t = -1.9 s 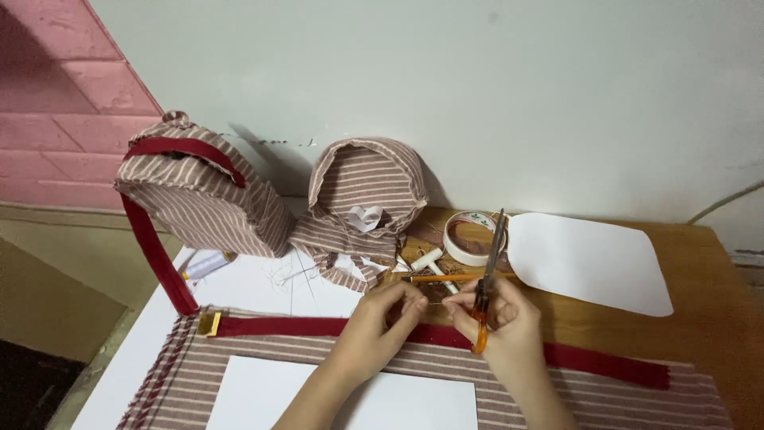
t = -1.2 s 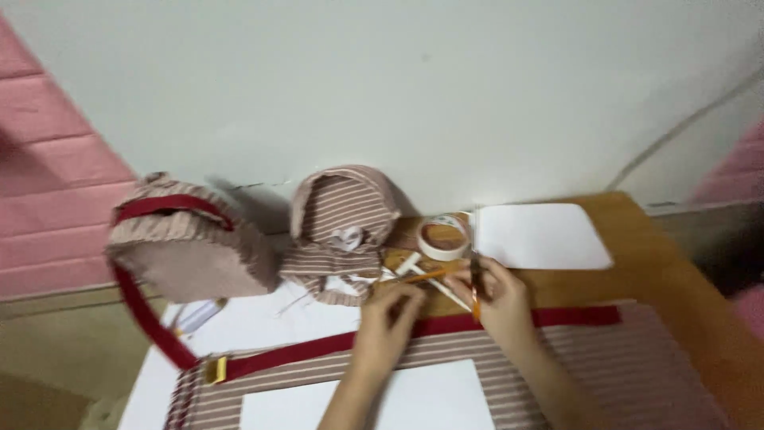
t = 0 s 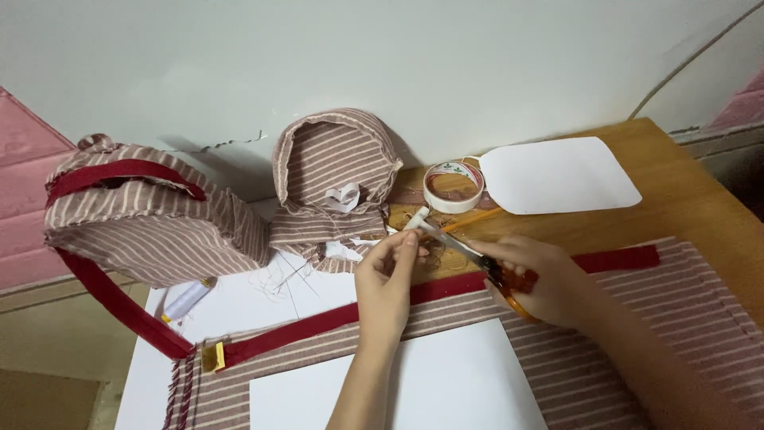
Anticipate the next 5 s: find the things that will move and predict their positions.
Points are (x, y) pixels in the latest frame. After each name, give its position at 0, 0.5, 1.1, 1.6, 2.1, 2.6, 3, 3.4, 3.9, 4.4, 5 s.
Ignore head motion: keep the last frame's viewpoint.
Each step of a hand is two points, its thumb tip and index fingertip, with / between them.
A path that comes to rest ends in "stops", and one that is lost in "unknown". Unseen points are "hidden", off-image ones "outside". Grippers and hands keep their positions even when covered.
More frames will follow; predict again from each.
orange-handled scissors: (488, 265) (515, 263) (494, 286) (491, 294) (489, 295) (489, 295) (488, 296) (489, 296) (491, 300) (491, 303) (509, 274)
thin needle with thread: (421, 235) (425, 234) (424, 246) (420, 245) (418, 244) (417, 244) (416, 244) (417, 246) (416, 247) (417, 249) (451, 279)
left hand: (414, 237)/(421, 230) (417, 238)/(424, 231) (424, 248)/(431, 251) (419, 249)/(427, 253) (419, 247)/(426, 254) (417, 247)/(424, 254) (419, 249)/(425, 257) (417, 250)/(425, 257) (418, 252)/(425, 259) (420, 253)/(427, 261) (447, 270)/(454, 269)
right hand: (485, 287)/(467, 246) (493, 284)/(500, 277) (488, 303)/(468, 295) (477, 315)/(481, 321) (474, 316)/(478, 323) (477, 316)/(480, 318) (475, 317)/(479, 321) (481, 316)/(483, 325) (481, 325)/(478, 324) (483, 330)/(476, 324) (481, 303)/(494, 279)

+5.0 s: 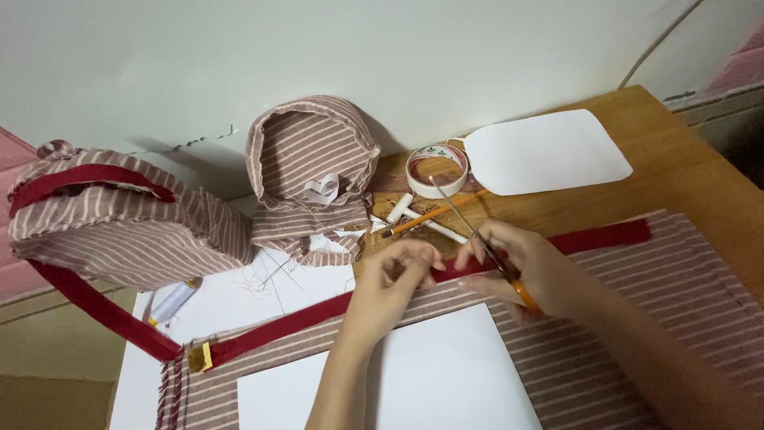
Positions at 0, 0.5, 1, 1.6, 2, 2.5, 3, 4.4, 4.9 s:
orange-handled scissors: (493, 257) (492, 251) (485, 253) (508, 233) (502, 237) (470, 259) (473, 271) (474, 278) (472, 278)
thin needle with thread: (434, 265) (453, 265) (456, 267) (453, 254) (458, 253) (407, 233) (406, 237) (402, 232) (400, 232)
left hand: (430, 256)/(438, 255) (451, 276)/(463, 273) (451, 280)/(462, 280) (430, 264)/(436, 259) (449, 268)/(452, 262) (401, 233)/(407, 228) (405, 240)/(408, 241) (400, 238)/(403, 239) (398, 240)/(400, 242)
right hand: (466, 288)/(478, 263) (466, 270)/(480, 258) (469, 275)/(473, 262) (483, 249)/(502, 239) (475, 255)/(493, 246) (463, 271)/(470, 295) (462, 285)/(467, 310) (462, 301)/(465, 310) (462, 300)/(458, 306)

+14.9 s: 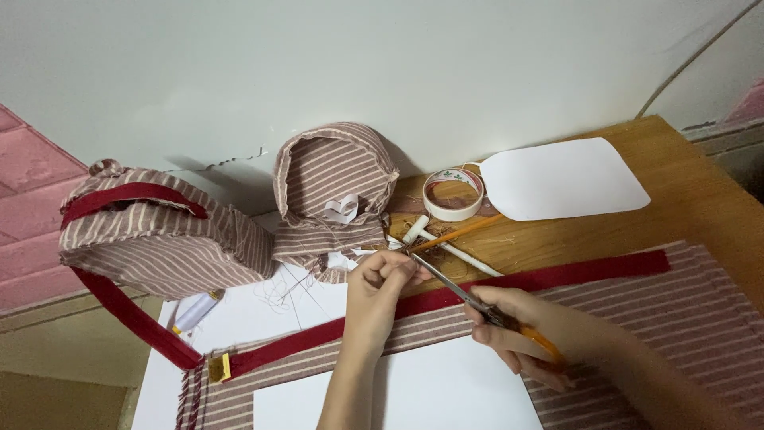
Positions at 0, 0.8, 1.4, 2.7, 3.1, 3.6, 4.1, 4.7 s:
orange-handled scissors: (486, 311) (485, 311) (485, 311) (501, 285) (518, 269) (517, 272) (518, 270) (528, 259)
thin needle with thread: (413, 257) (412, 257) (412, 256) (426, 264) (466, 291) (467, 292) (470, 294) (471, 284)
left hand: (411, 264)/(418, 267) (410, 263)/(418, 268) (411, 263)/(418, 267) (421, 269)/(431, 268) (462, 297)/(471, 307) (463, 299)/(472, 305) (463, 301)/(472, 304) (463, 295)/(470, 289)
right hand: (467, 333)/(480, 332) (467, 328)/(483, 335) (465, 332)/(485, 335) (485, 290)/(486, 307) (477, 291)/(505, 282) (475, 297)/(509, 282) (477, 293)/(503, 285) (482, 283)/(516, 273)

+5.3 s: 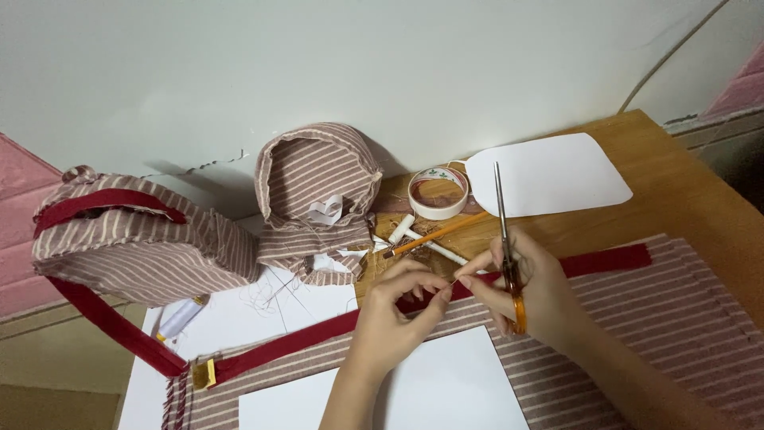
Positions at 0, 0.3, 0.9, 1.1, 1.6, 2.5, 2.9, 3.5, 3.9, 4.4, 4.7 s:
orange-handled scissors: (507, 257) (508, 257) (470, 294) (468, 295) (468, 299) stops
thin needle with thread: (454, 282) (453, 282) (409, 253) (409, 253) (406, 256) (404, 253) stops
left hand: (446, 294)/(452, 287) (444, 292)/(450, 287) (404, 259)/(409, 255) (403, 259)/(410, 256) (403, 261)/(409, 264) (401, 262)/(406, 267) stops
right hand: (465, 283)/(497, 271) (464, 282)/(500, 268) (456, 316)/(466, 320) (453, 319)/(465, 321) (449, 320)/(467, 323) (444, 327)/(464, 323) stops

